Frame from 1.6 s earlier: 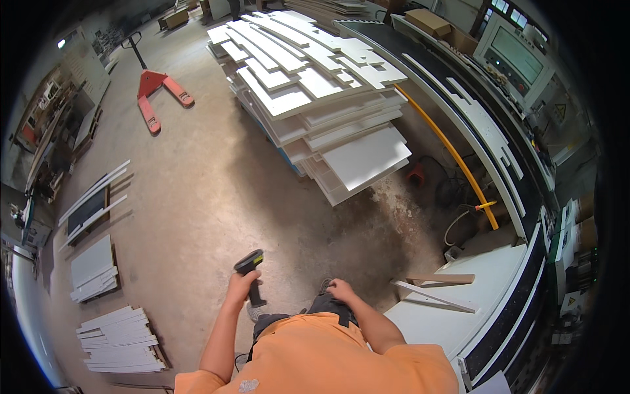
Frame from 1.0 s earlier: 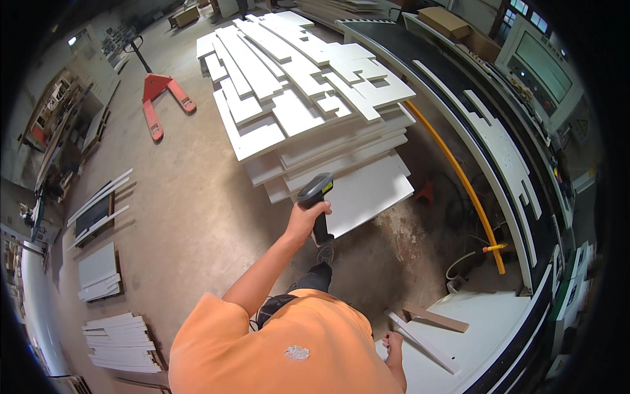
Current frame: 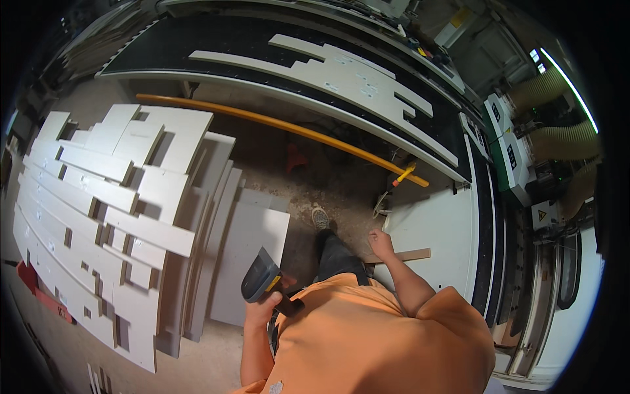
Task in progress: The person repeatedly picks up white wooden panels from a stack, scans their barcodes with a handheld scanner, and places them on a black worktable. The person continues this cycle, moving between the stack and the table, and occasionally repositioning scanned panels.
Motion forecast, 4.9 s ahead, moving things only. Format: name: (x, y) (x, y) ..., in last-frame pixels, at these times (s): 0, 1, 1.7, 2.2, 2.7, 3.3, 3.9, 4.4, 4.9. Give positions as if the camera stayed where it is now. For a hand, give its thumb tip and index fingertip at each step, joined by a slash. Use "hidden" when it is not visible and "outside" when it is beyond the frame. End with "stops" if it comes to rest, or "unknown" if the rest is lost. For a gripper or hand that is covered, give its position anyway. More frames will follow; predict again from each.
black handheld barcode scanner: (263, 278) (347, 101) (366, 75) (332, 87) (331, 85) (333, 82) (328, 80) (295, 293) outside
long white strip with drilled holes: hidden (397, 69) (377, 86) (362, 115) (357, 115) (359, 117) (361, 103) (326, 232) outside
short white labeled strip: (360, 60) (360, 60) (360, 60) (382, 75) (442, 97) (448, 102) hidden hidden hidden
left hand: (279, 293)/(280, 278) (360, 104)/(355, 114) (373, 77)/(370, 84) (340, 91)/(337, 98) (338, 88)/(335, 97) (340, 86)/(337, 94) (340, 82)/(326, 83) (314, 280)/(295, 273) (316, 392)/(316, 386)
right hand: (369, 237)/(371, 235) (394, 74)/(397, 69) (389, 95)/(383, 88) (392, 86)/(389, 78) (416, 91)/(426, 92) (439, 101)/(442, 105) (435, 103)/(435, 104) (400, 176)/(374, 155) (332, 322)/(323, 314)

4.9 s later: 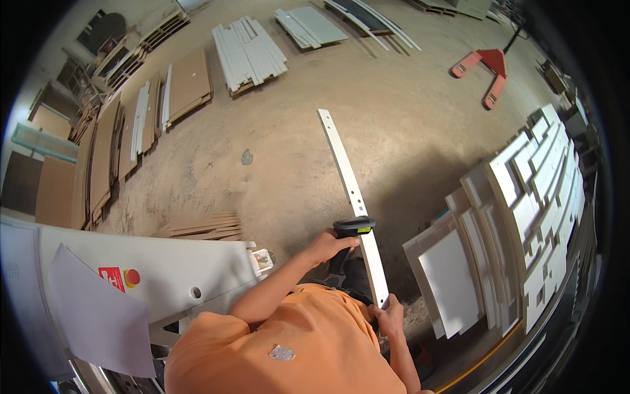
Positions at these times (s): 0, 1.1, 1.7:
black handheld barcode scanner: (352, 228) (201, 168) hidden
long white strip with drilled holes: (356, 202) (266, 76) (248, 56)
left hand: (357, 241)/(355, 244) (205, 168)/(205, 176) (217, 114)/(214, 125)
right hand: (373, 307)/(385, 307) (286, 98)/(295, 95) (259, 73)/(265, 68)

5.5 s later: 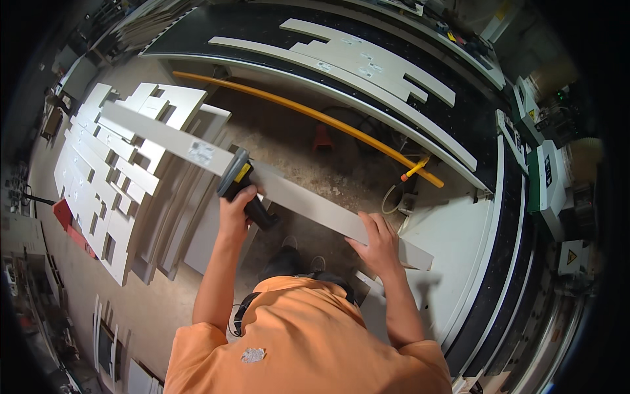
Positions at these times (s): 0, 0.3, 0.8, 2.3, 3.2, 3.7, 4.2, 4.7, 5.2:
black handheld barcode scanner: (236, 177) (267, 96) (303, 69) (299, 75) (283, 94) (211, 160) (198, 192) (181, 186) (187, 176)
long white labeled strip: (274, 186) (330, 129) (342, 96) (339, 100) (342, 82) (343, 77) stops
long plain white strip: hidden hidden hidden hidden (114, 128) (114, 128) (113, 131) (131, 132) (124, 130)
left hand: (250, 188)/(251, 183) (276, 102)/(284, 110) (309, 73)/(309, 80) (301, 83)/(297, 86) (294, 97)/(292, 102) (224, 158)/(221, 161) (210, 189)/(207, 188) (189, 178)/(190, 177) (196, 168)/(192, 171)
right hand: (353, 241)/(364, 216) (393, 191)/(403, 170) (406, 145)/(411, 127) (404, 137)/(409, 122) (367, 95)/(368, 84) (199, 129)/(184, 114) (143, 139)/(147, 131) (209, 164)/(208, 167) (127, 122)/(129, 117)

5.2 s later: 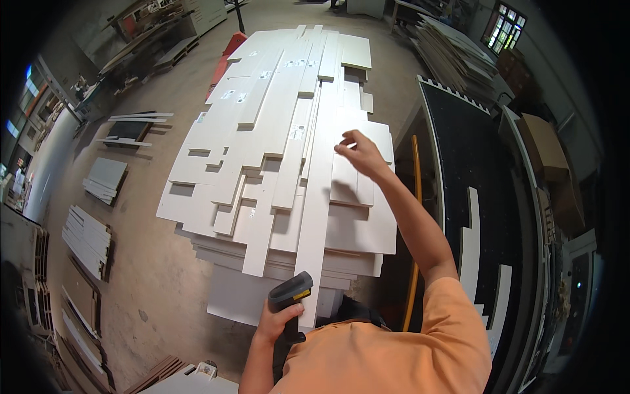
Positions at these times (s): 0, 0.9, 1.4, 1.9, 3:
black handheld barcode scanner: (291, 293) (286, 299) (278, 259) (313, 327) (390, 371)
long plain white strip: (320, 172) (326, 130) (317, 152) stops
short white labeled panel: (329, 55) (337, 51) (404, 102) (456, 332) outside
left hand: (302, 307)/(300, 292) (299, 309)/(292, 297) (291, 269)/(285, 261) (313, 344)/(306, 339) (385, 386)/(391, 370)
right hand: (337, 148)/(345, 139) (331, 76)/(348, 70) (408, 152)/(392, 140) (432, 355)/(432, 330) outside

